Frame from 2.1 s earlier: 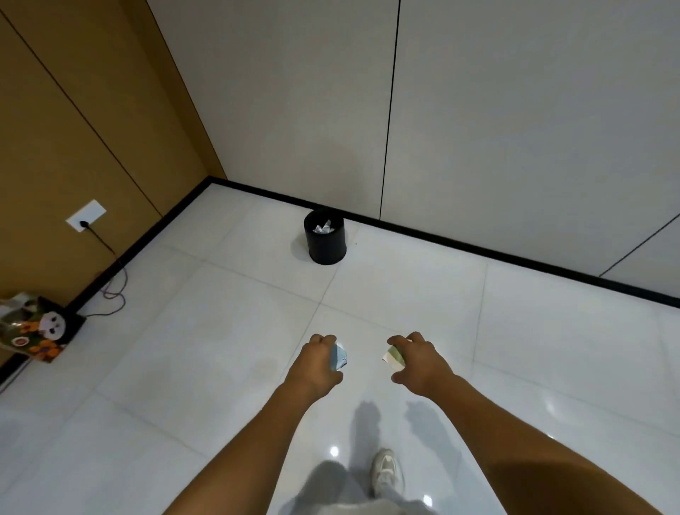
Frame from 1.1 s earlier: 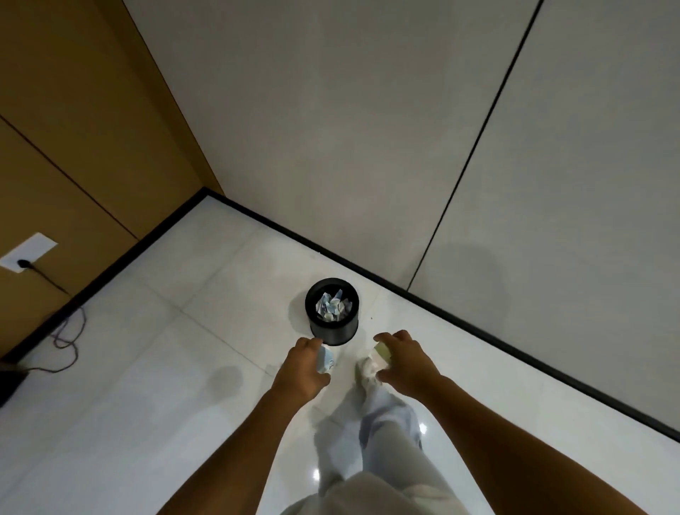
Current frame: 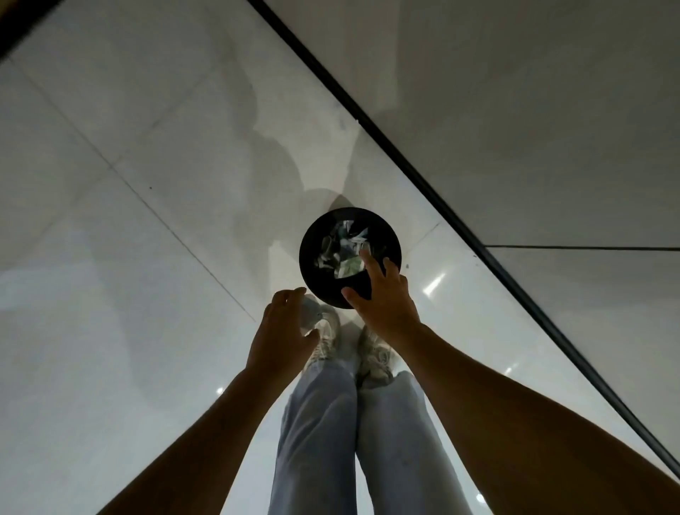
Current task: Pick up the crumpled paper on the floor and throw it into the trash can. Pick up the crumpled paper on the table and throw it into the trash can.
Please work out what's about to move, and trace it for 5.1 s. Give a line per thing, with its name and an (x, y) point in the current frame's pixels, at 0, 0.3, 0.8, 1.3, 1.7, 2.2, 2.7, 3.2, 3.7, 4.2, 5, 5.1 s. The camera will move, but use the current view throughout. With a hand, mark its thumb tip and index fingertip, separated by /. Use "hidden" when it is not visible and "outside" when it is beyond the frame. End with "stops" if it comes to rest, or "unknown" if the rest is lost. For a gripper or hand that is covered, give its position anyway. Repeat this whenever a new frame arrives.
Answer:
crumpled light blue paper: (309, 313) (349, 271) (392, 268) hidden hidden hidden hidden hidden hidden hidden hidden hidden
left hand: (319, 329)/(305, 287) (361, 297)/(339, 246) (361, 323)/(353, 267) outside/(530, 431) unknown
right hand: (344, 287)/(364, 246) (380, 301)/(391, 278) (426, 346)/(445, 303) outside unknown

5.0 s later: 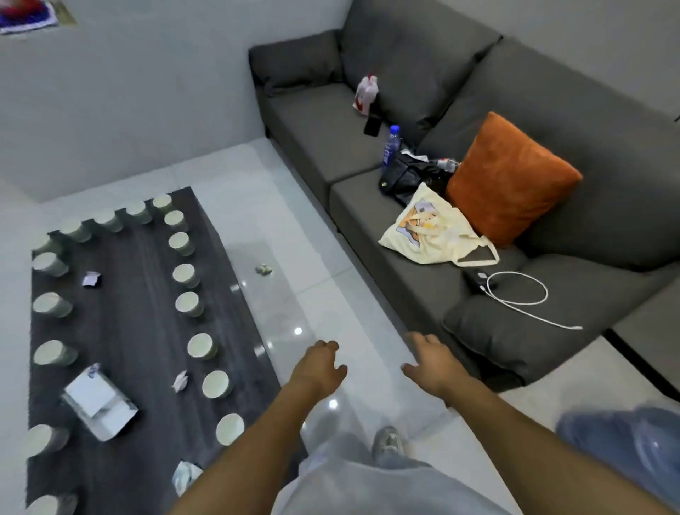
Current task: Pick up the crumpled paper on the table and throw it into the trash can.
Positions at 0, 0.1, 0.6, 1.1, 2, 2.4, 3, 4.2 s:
crumpled green and white paper: (263, 270) (263, 270) (263, 270) (263, 270) (263, 270) (261, 270) (243, 215) (124, 280)
left hand: (344, 363)/(334, 342) (336, 341)/(325, 323) (261, 253)/(249, 251) (237, 198)/(226, 202) (253, 254)/(247, 254) (260, 269)/(254, 267) (247, 219)/(234, 214) (131, 279)/(114, 289)
right hand: (402, 362)/(409, 332) (392, 335)/(396, 307) (297, 236)/(296, 221) (268, 174)/(263, 169) (266, 247)/(260, 242) (267, 273)/(260, 266) (245, 219)/(235, 208) (127, 252)/(92, 250)

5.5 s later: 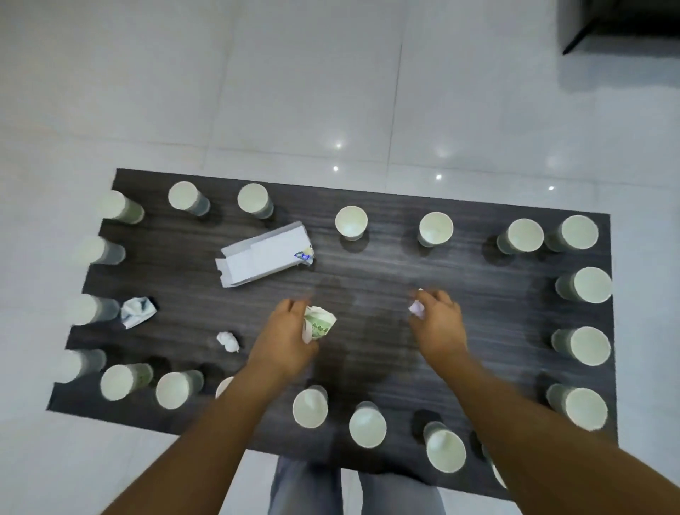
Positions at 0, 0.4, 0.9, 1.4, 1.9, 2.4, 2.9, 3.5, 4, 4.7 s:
crumpled green and white paper: (318, 323) (174, 399) outside outside outside outside outside outside outside outside
small crumpled purple paper: (416, 308) (187, 378) outside outside outside outside outside outside outside outside
left hand: (319, 337)/(311, 298) (164, 437)/(135, 388) outside outside outside outside outside outside outside outside
right hand: (416, 309)/(412, 298) (235, 362)/(219, 334) outside outside outside outside outside outside outside outside

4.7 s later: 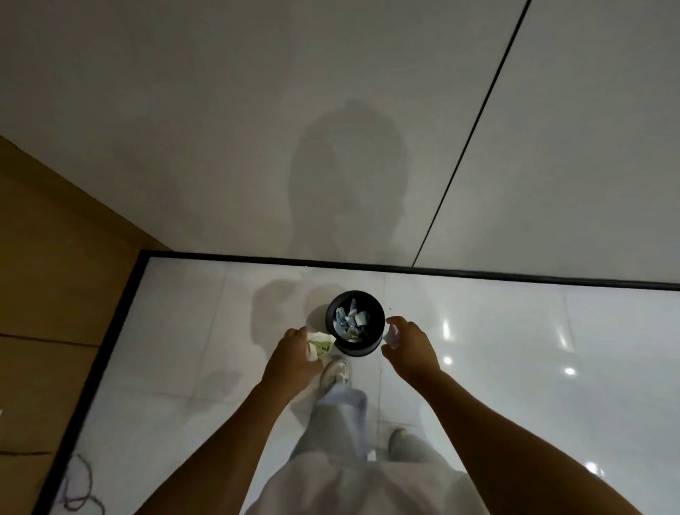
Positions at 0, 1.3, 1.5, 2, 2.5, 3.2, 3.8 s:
crumpled green and white paper: (321, 344) (361, 321) (361, 321) hidden hidden hidden hidden
left hand: (322, 359)/(305, 327) (355, 321)/(350, 303) (361, 320)/(359, 304) (407, 312)/(417, 293) (470, 416)/(489, 397) outside unknown
right hand: (385, 346)/(387, 321) (375, 324)/(383, 308) (385, 324)/(394, 307) (414, 339)/(434, 319) (473, 490)/(518, 490) outside unknown

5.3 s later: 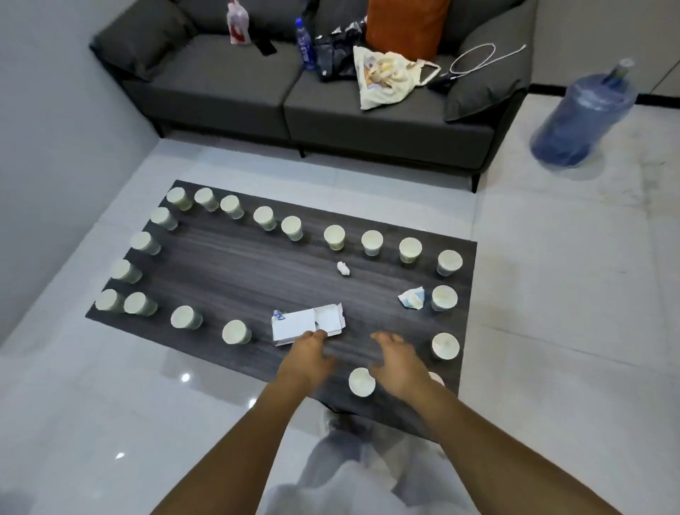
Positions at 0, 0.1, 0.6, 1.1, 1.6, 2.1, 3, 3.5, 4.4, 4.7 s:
crumpled white and blue paper: (412, 298) (412, 298) (412, 298) (407, 297) (360, 302) (330, 313) (281, 293) (292, 299) (343, 379) outside
small white paper wad: (343, 269) (343, 269) (343, 269) (343, 269) (343, 269) (343, 269) (339, 267) (343, 291) (384, 415) outside
left hand: (332, 355)/(325, 338) (327, 346)/(320, 330) (351, 314)/(348, 302) (358, 315)/(357, 303) (354, 315)/(354, 295) (331, 326)/(333, 303) (285, 296)/(284, 285) (295, 303)/(294, 291) (340, 385)/(357, 365) outside
right hand: (370, 365)/(373, 334) (368, 354)/(373, 326) (392, 303)/(400, 290) (403, 303)/(409, 289) (351, 305)/(363, 288) (323, 317)/(328, 299) (330, 275)/(337, 259) (346, 292)/(341, 280) (383, 425)/(381, 412) outside

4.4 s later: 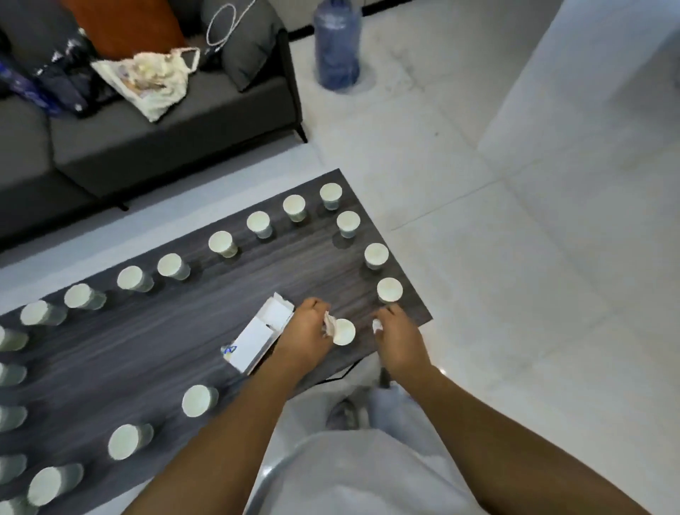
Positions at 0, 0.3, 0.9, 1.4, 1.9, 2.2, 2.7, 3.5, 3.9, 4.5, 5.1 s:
crumpled white and blue paper: (328, 325) (491, 364) outside outside outside outside outside hidden hidden hidden hidden
small white paper wad: (377, 325) (523, 382) outside outside outside outside outside hidden hidden hidden hidden
left hand: (329, 331)/(330, 306) (487, 365)/(489, 344) outside outside outside outside outside outside outside outside outside
right hand: (383, 326)/(374, 321) (551, 399)/(534, 371) outside outside outside outside outside outside outside outside outside

